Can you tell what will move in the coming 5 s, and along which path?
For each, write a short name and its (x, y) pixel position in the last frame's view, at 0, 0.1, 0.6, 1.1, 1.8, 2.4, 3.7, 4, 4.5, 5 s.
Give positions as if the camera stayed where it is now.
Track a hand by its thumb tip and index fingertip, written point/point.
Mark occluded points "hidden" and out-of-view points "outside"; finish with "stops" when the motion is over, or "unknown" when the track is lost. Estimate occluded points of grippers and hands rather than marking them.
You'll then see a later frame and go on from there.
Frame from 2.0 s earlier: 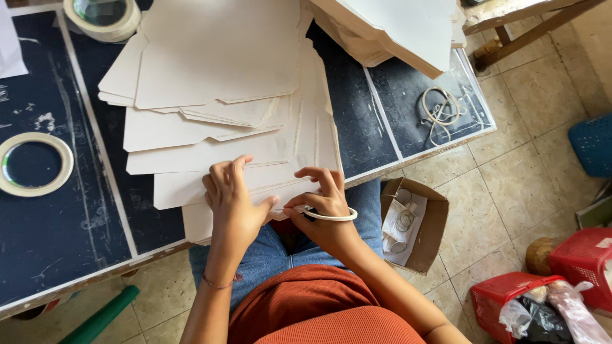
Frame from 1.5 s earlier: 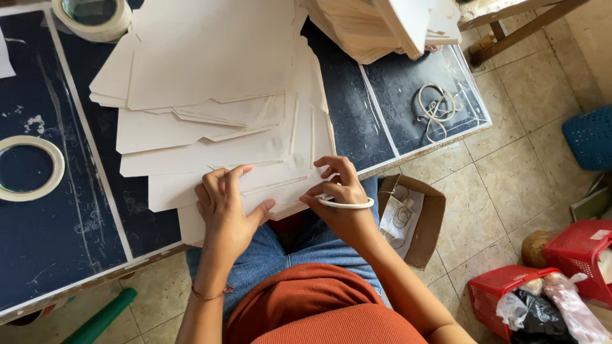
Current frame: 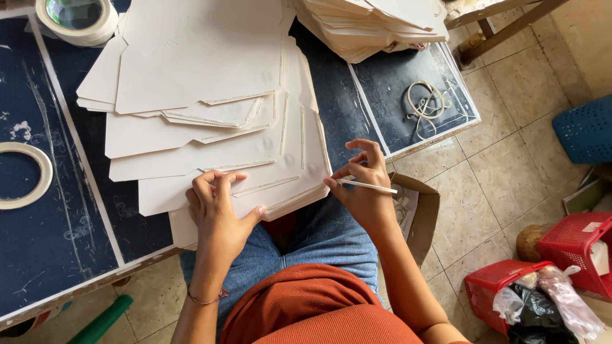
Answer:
thin white tape roll: (367, 186) (364, 186) (352, 180) (354, 180) (369, 178) (321, 165) (328, 178) (304, 173) (309, 172) (343, 152)
white die-cut card sheet: (277, 198) (277, 198) (224, 178) (223, 180) (228, 177) (195, 151) (219, 162) (224, 163) (233, 161) (233, 161)
left hand: (263, 213)/(241, 181) (270, 210)/(250, 179) (249, 159)/(257, 150) (294, 180)/(290, 157) (251, 161)/(261, 151) (258, 169)/(247, 123) (155, 180)/(137, 168) (235, 178)/(208, 141) (246, 179)/(205, 134) (252, 178)/(222, 135)
right hand: (326, 180)/(337, 178) (326, 180)/(335, 178) (309, 167)/(313, 162) (308, 165)/(311, 166) (323, 150)/(323, 150) (283, 152)/(286, 149) (287, 167)/(288, 163) (265, 173)/(268, 169) (270, 162)/(275, 151) (308, 150)/(317, 148)

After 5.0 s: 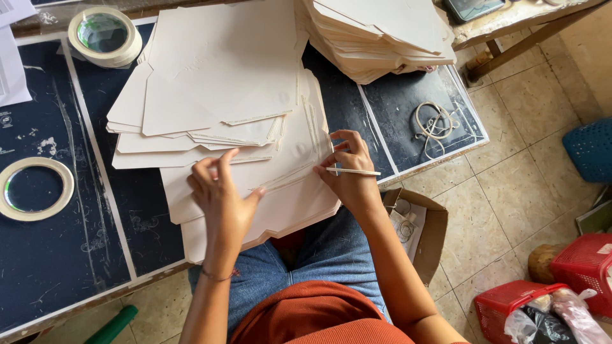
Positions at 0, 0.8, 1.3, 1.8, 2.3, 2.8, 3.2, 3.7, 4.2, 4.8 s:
thin white tape roll: (352, 172) (367, 214) (328, 232) (376, 205) (367, 211) (377, 204) (364, 201) (360, 204) (355, 231) (349, 248)
white die-cut card sheet: (249, 178) (232, 186) (193, 179) stops
white die-cut card sheet: (273, 214) (273, 214) (273, 214) (273, 214) (230, 204) (242, 208) (231, 191) (217, 207) stops
left hand: (262, 196)/(235, 154) (307, 174)/(285, 136) (277, 230)/(245, 188) (281, 228)/(253, 183) (270, 182)/(266, 187) (295, 218)/(296, 184) (246, 174)/(252, 168) (300, 196)/(282, 158) (309, 198)/(285, 157) (284, 187)/(277, 154)
right hand: (318, 169)/(327, 167) (327, 192)/(328, 191) (285, 228)/(288, 224) (334, 200)/(344, 200) (320, 193)/(330, 193) (330, 186)/(334, 189) (323, 184)/(325, 181) (321, 187)/(324, 183) (318, 206)/(320, 207) (301, 229)/(305, 227)

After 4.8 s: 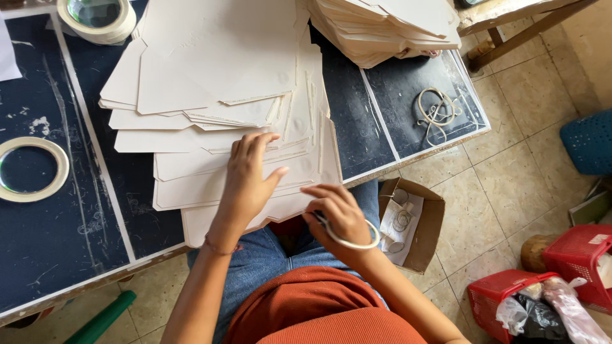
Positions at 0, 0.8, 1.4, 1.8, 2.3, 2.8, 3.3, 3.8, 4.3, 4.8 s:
thin white tape roll: (350, 231) (297, 213) (337, 207) (349, 199) (360, 208) (332, 225) (363, 212) (376, 199) (363, 191) (360, 206)
white die-cut card sheet: (210, 190) (219, 173) (214, 180) stops
white die-cut card sheet: hidden hidden hidden hidden (225, 232) (225, 232) (225, 232) (225, 232) (236, 191) (178, 168)
left hand: (284, 171)/(278, 137) (238, 198)/(227, 157) (246, 201)/(228, 152) (244, 202)/(225, 152) (310, 189)/(290, 139) (276, 208)/(252, 156) (275, 221)/(243, 172) (328, 202)/(306, 159) (286, 196)/(269, 147) (311, 185)/(287, 142)
right hand: (302, 212)/(306, 210) (253, 202)/(259, 200) (295, 190)/(308, 191) (315, 185)/(323, 188) (322, 185)/(324, 186) (287, 218)/(292, 214) (326, 196)/(331, 193) (340, 187)/(350, 188) (325, 177)/(327, 173) (323, 187)/(326, 188)

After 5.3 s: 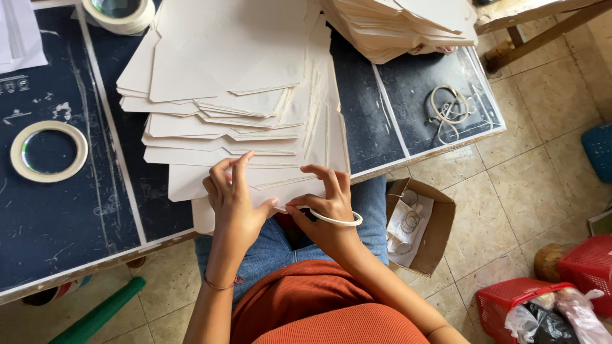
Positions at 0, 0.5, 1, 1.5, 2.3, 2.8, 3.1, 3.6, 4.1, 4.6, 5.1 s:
thin white tape roll: (334, 217) (371, 201) (383, 192) (370, 186) (372, 208) (327, 215) (344, 214) (382, 196) (363, 186) (360, 192) (339, 212)
white die-cut card sheet: (204, 214) (204, 214) (204, 214) (243, 173) (183, 162) stops
white die-cut card sheet: hidden hidden hidden hidden (212, 213) (212, 213) (212, 213) (212, 213) (239, 174) (213, 182) (213, 182)
left hand: (275, 207)/(252, 153) (282, 212)/(251, 155) (325, 195)/(295, 147) (254, 157)/(267, 143) (316, 174)/(289, 129) (277, 210)/(242, 162) (281, 212)/(242, 158) (329, 196)/(307, 150) (268, 162)/(279, 136) (312, 178)/(290, 135) (281, 199)/(267, 154)
right hand: (288, 206)/(291, 202) (332, 186)/(340, 185) (344, 179)/(357, 180) (329, 166)/(335, 163) (332, 183)/(333, 183) (286, 205)/(290, 205) (307, 196)/(311, 197) (343, 183)/(357, 184) (327, 167)/(332, 166) (326, 173)/(329, 175) (294, 209)/(297, 205)

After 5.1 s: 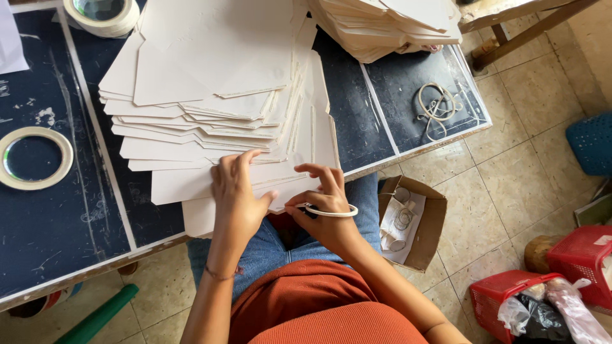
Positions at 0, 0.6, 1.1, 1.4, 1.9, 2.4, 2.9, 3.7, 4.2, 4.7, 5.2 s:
thin white tape roll: (331, 210) (374, 197) (379, 194) (360, 186) (356, 189) (349, 211) (323, 217) (381, 194) (353, 186) (365, 209) (323, 215)
white die-cut card sheet: (199, 217) (199, 217) (199, 217) (237, 182) (204, 187) (204, 187) (204, 187) (204, 187) hidden hidden hidden
white die-cut card sheet: hidden hidden hidden hidden (220, 217) (220, 217) (220, 217) (220, 217) (221, 182) (205, 184) (205, 184)
left hand: (274, 199)/(258, 154) (274, 211)/(247, 167) (308, 194)/(314, 166) (259, 147)/(261, 146) (305, 175)/(281, 134) (296, 177)/(275, 138) (274, 209)/(245, 164) (297, 189)/(306, 170) (301, 179)/(288, 153) (309, 176)/(285, 152) (266, 208)/(239, 168)
right hand: (287, 208)/(289, 204) (334, 181)/(342, 181) (336, 172)/(346, 173) (321, 166)/(327, 163) (321, 167)/(324, 167) (308, 197)/(311, 195) (285, 204)/(288, 204) (341, 173)/(349, 175) (318, 170)/(323, 170) (328, 187)/(329, 184) (282, 204)/(286, 203)

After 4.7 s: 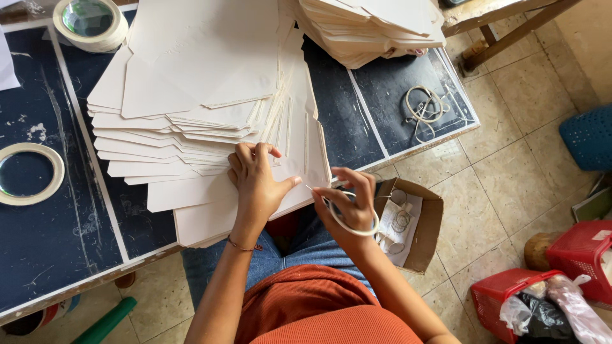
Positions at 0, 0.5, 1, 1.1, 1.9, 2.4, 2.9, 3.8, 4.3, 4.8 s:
thin white tape roll: (352, 213) (312, 221) (371, 195) (367, 196) (347, 190) (349, 213) (312, 219) (365, 197) (345, 191) (347, 211)
white die-cut card sheet: (206, 225) (206, 225) (206, 225) (206, 225) (207, 203) (181, 211) stops
white die-cut card sheet: hidden hidden hidden hidden (196, 232) (196, 232) (196, 232) (196, 232) (201, 199) (201, 198)
left hand: (298, 183)/(274, 160) (257, 215)/(229, 177) (266, 216)/(234, 177) (277, 212)/(247, 169) (295, 198)/(266, 140) (299, 182)/(272, 154) (256, 217)/(231, 181) (319, 201)/(309, 173) (286, 183)/(274, 150) (300, 184)/(273, 155)
right hand: (315, 193)/(316, 190) (271, 212)/(275, 210) (328, 184)/(338, 184) (325, 186)/(336, 186) (313, 177)/(317, 175) (312, 193)/(314, 195) (268, 214)/(272, 212) (327, 181)/(336, 182) (307, 178)/(313, 176) (309, 190)/(312, 191)

